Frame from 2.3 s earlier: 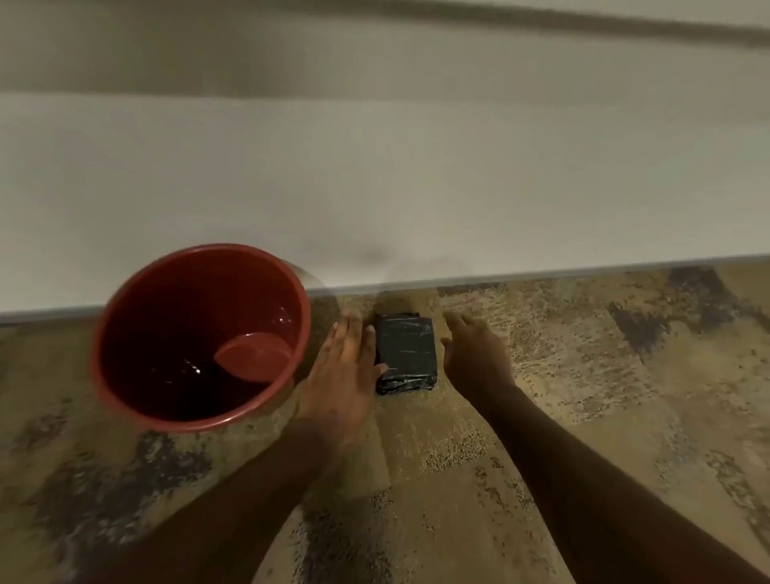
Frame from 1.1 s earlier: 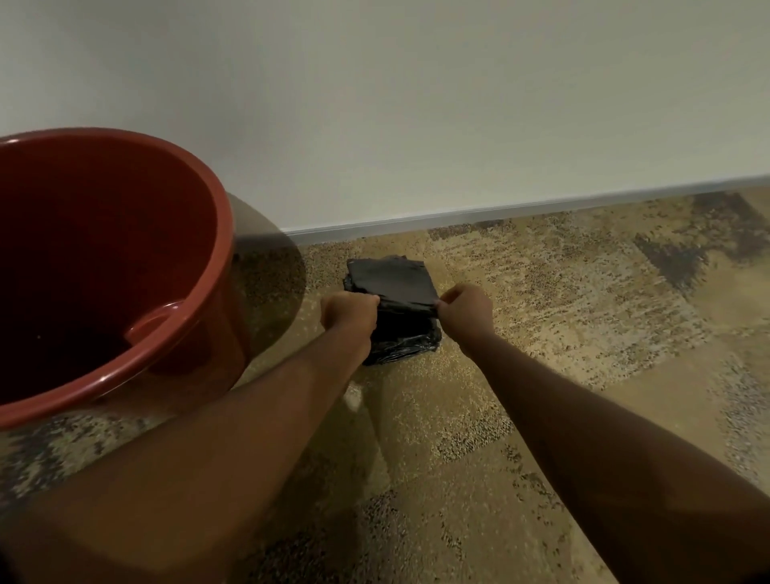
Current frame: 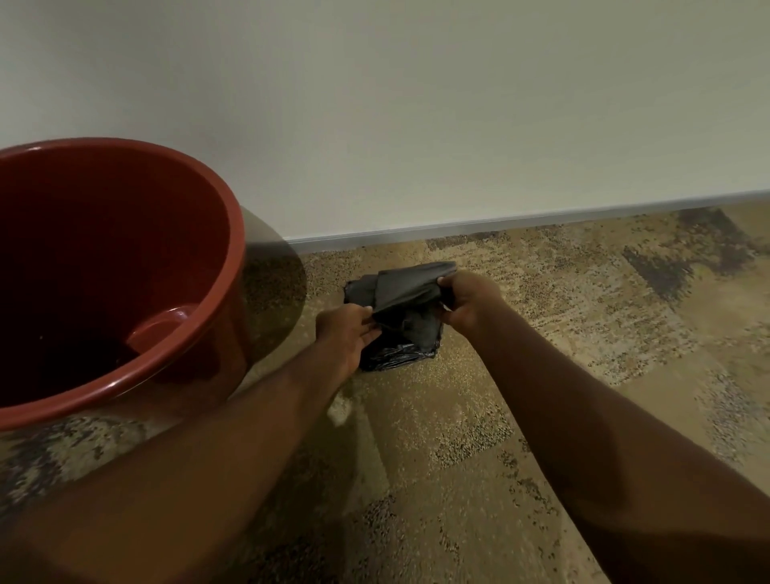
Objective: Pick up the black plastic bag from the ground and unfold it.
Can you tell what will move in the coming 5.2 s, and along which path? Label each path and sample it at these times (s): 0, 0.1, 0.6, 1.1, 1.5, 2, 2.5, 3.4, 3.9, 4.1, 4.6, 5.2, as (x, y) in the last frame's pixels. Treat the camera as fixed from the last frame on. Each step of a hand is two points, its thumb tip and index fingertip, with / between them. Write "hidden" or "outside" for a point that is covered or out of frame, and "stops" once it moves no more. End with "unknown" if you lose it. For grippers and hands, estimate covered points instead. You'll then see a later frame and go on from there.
black plastic bag: (407, 297) (409, 310) (423, 133) hidden hidden hidden hidden hidden hidden hidden hidden hidden
left hand: (371, 319)/(369, 311) (376, 322)/(366, 306) (429, 223)/(403, 192) unknown
right hand: (436, 291)/(437, 283) (433, 283)/(436, 274) (440, 74)/(444, 82) unknown

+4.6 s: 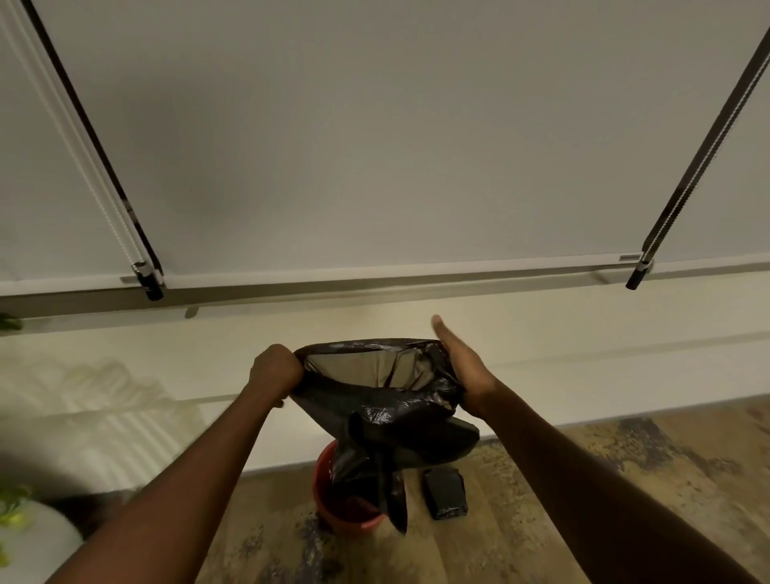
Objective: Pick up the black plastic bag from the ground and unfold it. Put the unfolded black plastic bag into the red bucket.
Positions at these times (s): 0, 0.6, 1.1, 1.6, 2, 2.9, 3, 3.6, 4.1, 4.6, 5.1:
black plastic bag: (383, 412) (349, 317) (356, 475) (356, 486) (341, 514) (344, 470) (334, 469) (361, 500) (370, 456) (370, 468) (356, 465)
left hand: (292, 373)/(292, 378) (321, 350)/(321, 344) (291, 396)/(301, 397) (285, 416)/(290, 411) (277, 462)/(285, 473) (281, 438)/(287, 428) (270, 444)/(274, 435) (279, 461)/(278, 456) (303, 444)/(303, 440) (318, 452)/(317, 452) (319, 458)/(323, 453)
right hand: (425, 327)/(410, 351) (431, 335)/(430, 311) (433, 413)/(424, 404) (421, 427)/(421, 416) (394, 438)/(386, 434) (401, 419)/(391, 413) (398, 438)/(388, 428) (416, 458)/(408, 469) (421, 425)/(423, 415) (402, 440)/(400, 435) (394, 441)/(387, 432)

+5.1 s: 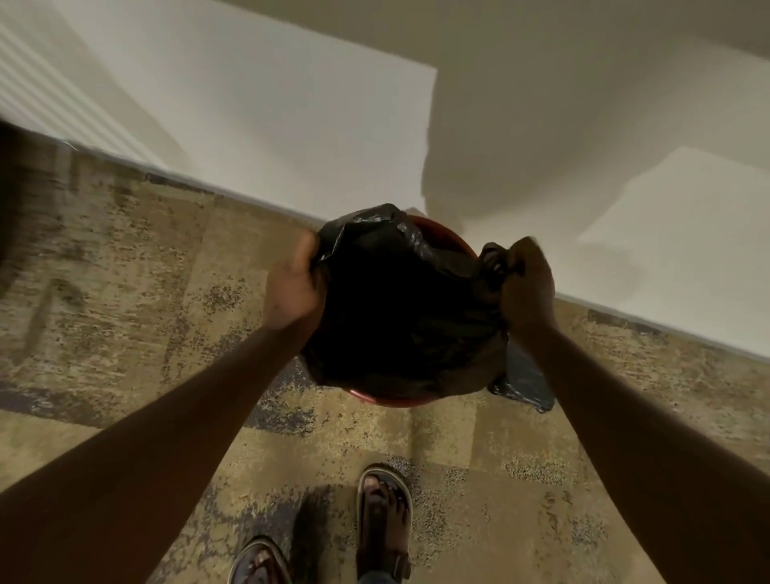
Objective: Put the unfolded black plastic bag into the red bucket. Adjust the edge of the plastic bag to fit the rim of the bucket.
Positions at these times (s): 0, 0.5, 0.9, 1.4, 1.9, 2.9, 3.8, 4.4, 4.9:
black plastic bag: (403, 311) (397, 274) (398, 267) (396, 287) (390, 300) (392, 319) (393, 307) stops
left hand: (318, 256)/(327, 251) (333, 233)/(341, 244) (319, 224)/(324, 247) (335, 268)/(327, 288) (316, 349)/(317, 340) (309, 363)/(324, 354) (312, 360)/(308, 346) (310, 326)/(317, 330) (372, 335)/(387, 322)
right hand: (515, 294)/(510, 267) (452, 263)/(464, 226) (459, 232)/(464, 227) (476, 245)/(478, 272) (466, 337)/(480, 330) (462, 378)/(451, 372) (460, 381)/(463, 370) (497, 347)/(476, 348) (427, 342)/(420, 330)

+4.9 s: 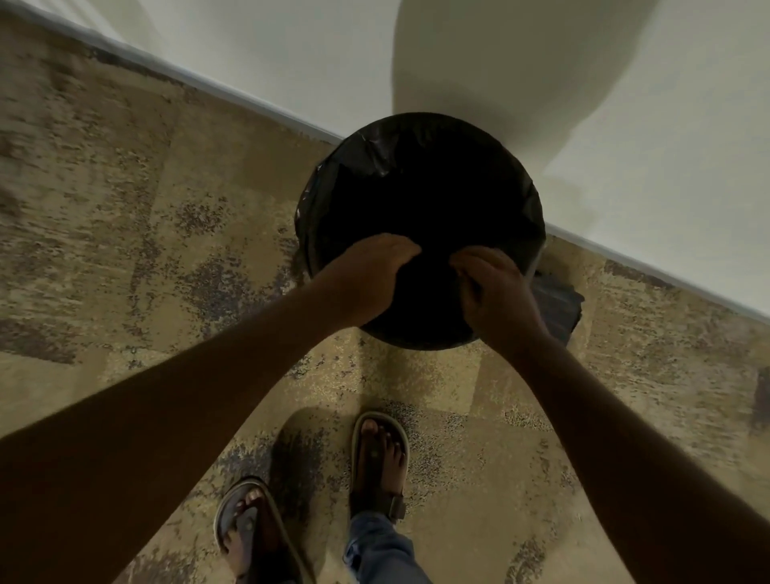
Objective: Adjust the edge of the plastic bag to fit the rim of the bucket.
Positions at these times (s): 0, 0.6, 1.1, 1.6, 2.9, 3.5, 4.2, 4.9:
black plastic bag: (420, 226) (418, 229) (418, 231) (420, 232) (424, 232) (425, 232) (430, 232) (320, 229)
red bucket: (420, 229) (420, 229) (420, 229) (420, 229) (420, 229) (425, 232) (430, 232) (320, 229)
left hand: (398, 259)/(415, 247) (388, 295)/(376, 302) (384, 221)/(388, 214) (350, 180)/(356, 157) (325, 222)/(294, 216) (343, 295)/(333, 285) (333, 242)/(331, 220) (159, 259)/(162, 198)
right hand: (465, 272)/(456, 257) (424, 302)/(426, 294) (435, 225)/(434, 221) (441, 198)/(441, 172) (512, 239)/(562, 228) (473, 311)/(473, 304) (515, 263)/(521, 259) (436, 285)/(449, 261)

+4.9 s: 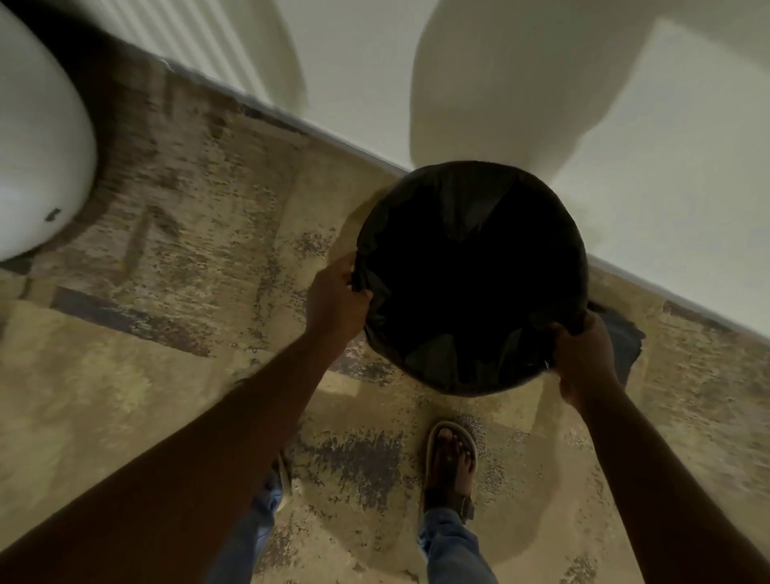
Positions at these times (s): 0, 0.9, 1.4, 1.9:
black plastic bag: (472, 278) (160, 183) (159, 176) (153, 177)
red bucket: (472, 278) (160, 183) (159, 176) (153, 177)
left hand: (366, 295)/(365, 251) (62, 230)/(47, 197) (71, 218)/(56, 185) (52, 227)/(33, 210)
right hand: (551, 325)/(559, 306) (269, 206)/(266, 193) (261, 200)/(257, 183) (233, 172)/(283, 166)

